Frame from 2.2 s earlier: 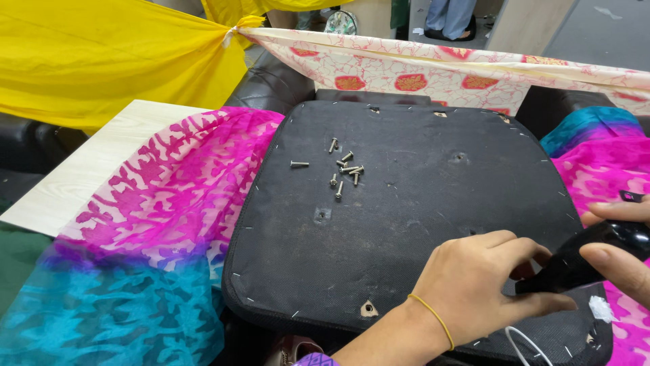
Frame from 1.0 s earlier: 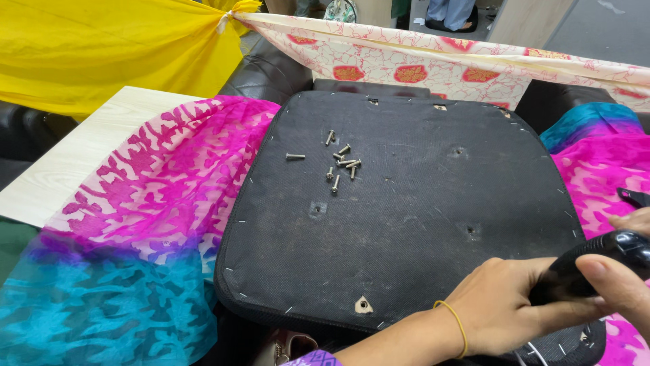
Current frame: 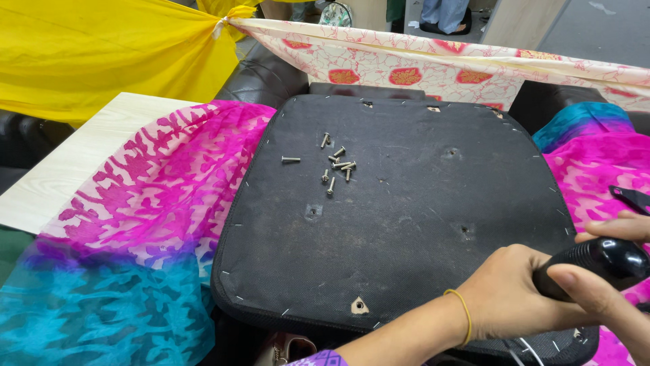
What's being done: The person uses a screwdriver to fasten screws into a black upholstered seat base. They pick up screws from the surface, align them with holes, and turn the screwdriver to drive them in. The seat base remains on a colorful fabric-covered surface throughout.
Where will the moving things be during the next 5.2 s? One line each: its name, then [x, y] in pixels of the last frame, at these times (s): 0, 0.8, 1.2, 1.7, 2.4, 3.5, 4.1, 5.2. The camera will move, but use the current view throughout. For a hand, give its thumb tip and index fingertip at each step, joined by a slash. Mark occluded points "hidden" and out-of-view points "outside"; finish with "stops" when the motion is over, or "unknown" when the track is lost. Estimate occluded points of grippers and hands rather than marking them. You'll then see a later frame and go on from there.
black-handled screwdriver: [561, 276] [548, 263] [572, 258] [568, 278] [573, 286] [543, 281] [538, 290] [535, 274]
left hand: [599, 319]/[570, 321] [600, 295]/[591, 271] [593, 298]/[568, 304] [617, 318]/[582, 304] [608, 330]/[578, 331] [470, 348]/[466, 303] [478, 324]/[466, 310] [478, 330]/[470, 315]
right hand: [565, 279]/[596, 246] [542, 263]/[574, 220] [557, 257]/[602, 233] [586, 268]/[582, 232] [579, 257]/[581, 241] [560, 247]/[577, 237] [560, 256]/[589, 250] [548, 240]/[583, 222]

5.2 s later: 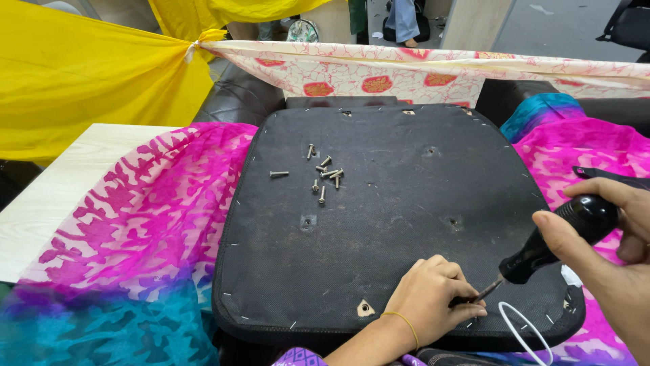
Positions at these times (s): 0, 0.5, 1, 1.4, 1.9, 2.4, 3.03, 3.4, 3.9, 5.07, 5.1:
black-handled screwdriver: [534, 254] [524, 254] [519, 253] [520, 254] [527, 248] [535, 249] [554, 243] [549, 235] [431, 240] [392, 227] [392, 226]
silver screw: [315, 186] [315, 186] [315, 186] [315, 186] [315, 186] [315, 186] [315, 186] [315, 186] [315, 186] [315, 186] [322, 166]
left hand: [487, 315]/[477, 302] [487, 313]/[480, 303] [487, 314]/[475, 303] [487, 314]/[473, 304] [486, 315]/[473, 301] [486, 314]/[475, 302] [483, 312]/[475, 297] [439, 313]/[433, 265] [262, 281]/[205, 273] [309, 170]/[309, 154] [312, 168]/[314, 152]
right hand: [542, 221]/[571, 202] [541, 247]/[542, 187] [524, 244]/[532, 189] [523, 240]/[537, 188] [538, 235]/[549, 179] [541, 236]/[554, 190] [572, 224]/[576, 235] [596, 225]/[570, 240] [465, 237]/[482, 233] [417, 243]/[441, 229] [417, 243]/[440, 230]

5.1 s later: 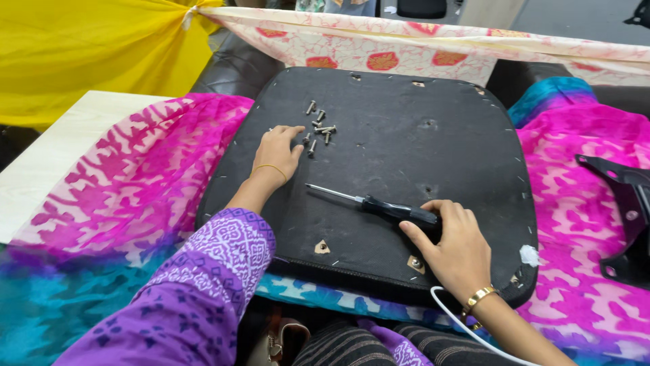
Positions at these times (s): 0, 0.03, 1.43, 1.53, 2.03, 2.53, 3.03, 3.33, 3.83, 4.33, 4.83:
black-handled screwdriver: [380, 207] [380, 206] [401, 205] [403, 197] [381, 193] [352, 182] [319, 189] [324, 188] stops
silver screw: [306, 138] [307, 138] [305, 240] [306, 243] [304, 244] [307, 253] hidden hidden hidden [256, 256] [252, 253]
left hand: [301, 148]/[302, 132] [304, 146]/[307, 130] [325, 233]/[323, 233] [326, 236]/[324, 236] [336, 245]/[328, 241] [332, 251]/[331, 243] [332, 237]/[328, 237] [334, 243]/[332, 236] stops
right hand: [404, 225]/[429, 212] [403, 224]/[429, 213] [428, 211]/[440, 204] [431, 196]/[441, 186] [375, 176]/[373, 155] [378, 145]/[356, 123] [329, 157]/[308, 131] [331, 153]/[313, 131] [336, 158]/[330, 123] [338, 158]/[329, 128] [340, 157]/[328, 122]

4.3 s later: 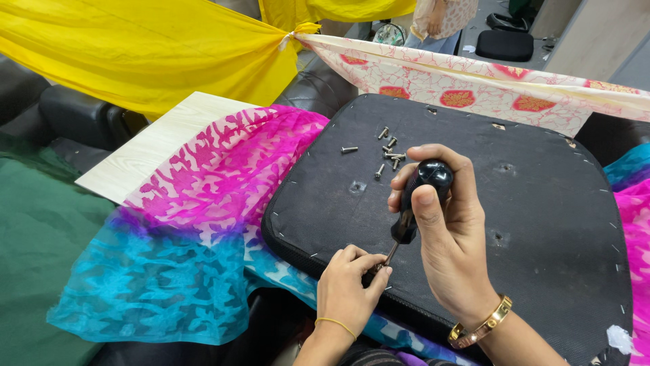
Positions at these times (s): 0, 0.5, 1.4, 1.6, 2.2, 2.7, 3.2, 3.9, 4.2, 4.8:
black-handled screwdriver: [408, 217] [406, 215] [403, 213] [402, 217] [386, 219] [388, 215] [388, 217] [395, 220] [391, 218] [387, 217]
right hand: [423, 188]/[412, 156] [426, 187]/[413, 152] [417, 181]/[422, 148] [393, 183]/[417, 162] [379, 191]/[389, 161] [392, 190]/[398, 161] [417, 194]/[397, 169] [393, 180]/[417, 166] [411, 188]/[414, 172] [395, 190]/[397, 163]

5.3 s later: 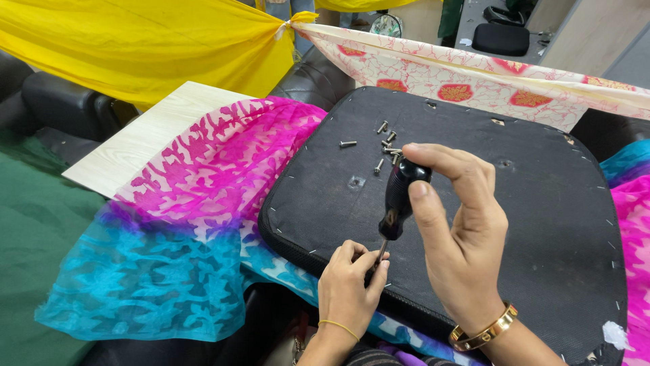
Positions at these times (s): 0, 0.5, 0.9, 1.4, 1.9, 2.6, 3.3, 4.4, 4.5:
right hand: [412, 186]/[414, 157] [403, 191]/[413, 159] [412, 198]/[421, 172] [415, 190]/[406, 157] [418, 185]/[419, 164] [400, 191]/[401, 160] [425, 194]/[417, 167] [418, 201]/[416, 176] [406, 194]/[417, 173]

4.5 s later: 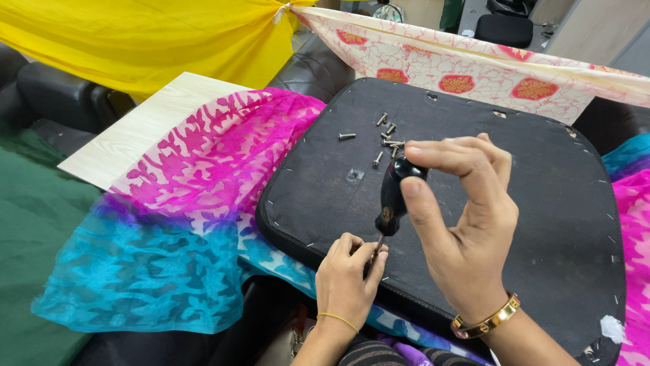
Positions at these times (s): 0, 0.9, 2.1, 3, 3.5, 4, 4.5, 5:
right hand: [405, 182]/[417, 161] [417, 181]/[405, 157] [412, 182]/[410, 162] [395, 188]/[413, 160] [409, 170]/[414, 148] [409, 181]/[409, 150] [400, 189]/[417, 147] [395, 188]/[430, 158]

